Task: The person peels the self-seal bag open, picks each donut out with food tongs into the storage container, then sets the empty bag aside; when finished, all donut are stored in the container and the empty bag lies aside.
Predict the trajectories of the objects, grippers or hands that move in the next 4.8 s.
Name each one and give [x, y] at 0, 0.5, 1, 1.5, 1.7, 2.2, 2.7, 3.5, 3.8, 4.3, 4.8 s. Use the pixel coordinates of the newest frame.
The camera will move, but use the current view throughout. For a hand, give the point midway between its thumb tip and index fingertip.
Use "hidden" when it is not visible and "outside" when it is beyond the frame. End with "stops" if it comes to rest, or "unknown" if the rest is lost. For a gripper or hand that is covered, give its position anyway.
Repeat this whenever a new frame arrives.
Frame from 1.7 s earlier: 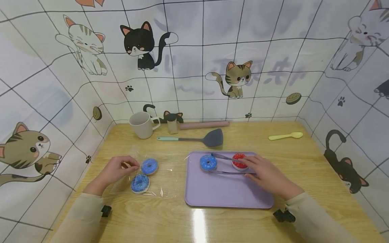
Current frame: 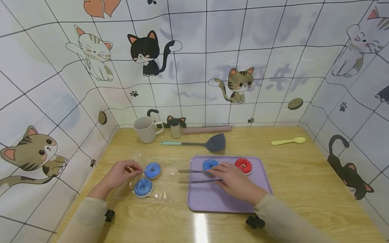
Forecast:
metal food tongs: [207, 176] [191, 180] [180, 183] [177, 182] [176, 182] [177, 182] [184, 180] [217, 175] [234, 173] [265, 178] [282, 186]
blue donut with dark sprinkles: [143, 188] [143, 188] [143, 188] [143, 188] [143, 188] [145, 187] [152, 186] [181, 176] [198, 171] [225, 174] [242, 182]
right hand: [213, 178] [197, 180] [187, 181] [183, 181] [182, 181] [183, 181] [190, 180] [222, 177] [241, 175] [270, 179] [289, 186]

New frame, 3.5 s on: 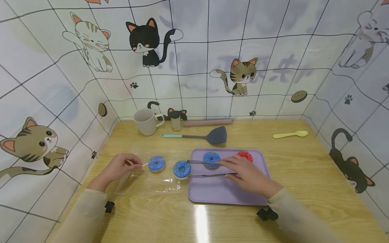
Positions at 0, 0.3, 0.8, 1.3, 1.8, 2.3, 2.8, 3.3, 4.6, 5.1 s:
metal food tongs: [218, 169] [235, 167] [266, 172] [283, 180] [288, 184] [288, 183] [263, 173] [230, 168] [192, 166] [188, 166]
blue donut with dark sprinkles: [182, 169] [198, 164] [226, 168] [242, 176] [247, 180] stops
right hand: [223, 170] [241, 169] [271, 172] [290, 180] [295, 185] [294, 184] [268, 174] [233, 170] [194, 166] [189, 165]

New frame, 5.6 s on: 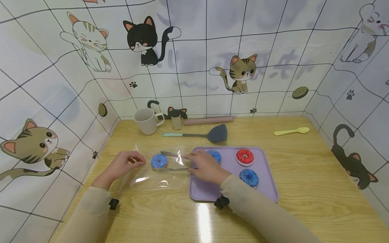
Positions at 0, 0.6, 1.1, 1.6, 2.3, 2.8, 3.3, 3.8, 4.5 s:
metal food tongs: [185, 163] [190, 165] [197, 168] [214, 172] [245, 180] [249, 183] [250, 183] [250, 178] [283, 164]
blue donut: [159, 161] [162, 164] [168, 167] [182, 169] [209, 177] [212, 180] stops
left hand: [146, 163] [146, 164] [145, 164] [144, 165] [142, 165] [141, 165] [142, 166] [141, 166] [138, 168]
right hand: [188, 163] [192, 165] [199, 168] [218, 173] [247, 180] [250, 183] [251, 184] [254, 180] [291, 167]

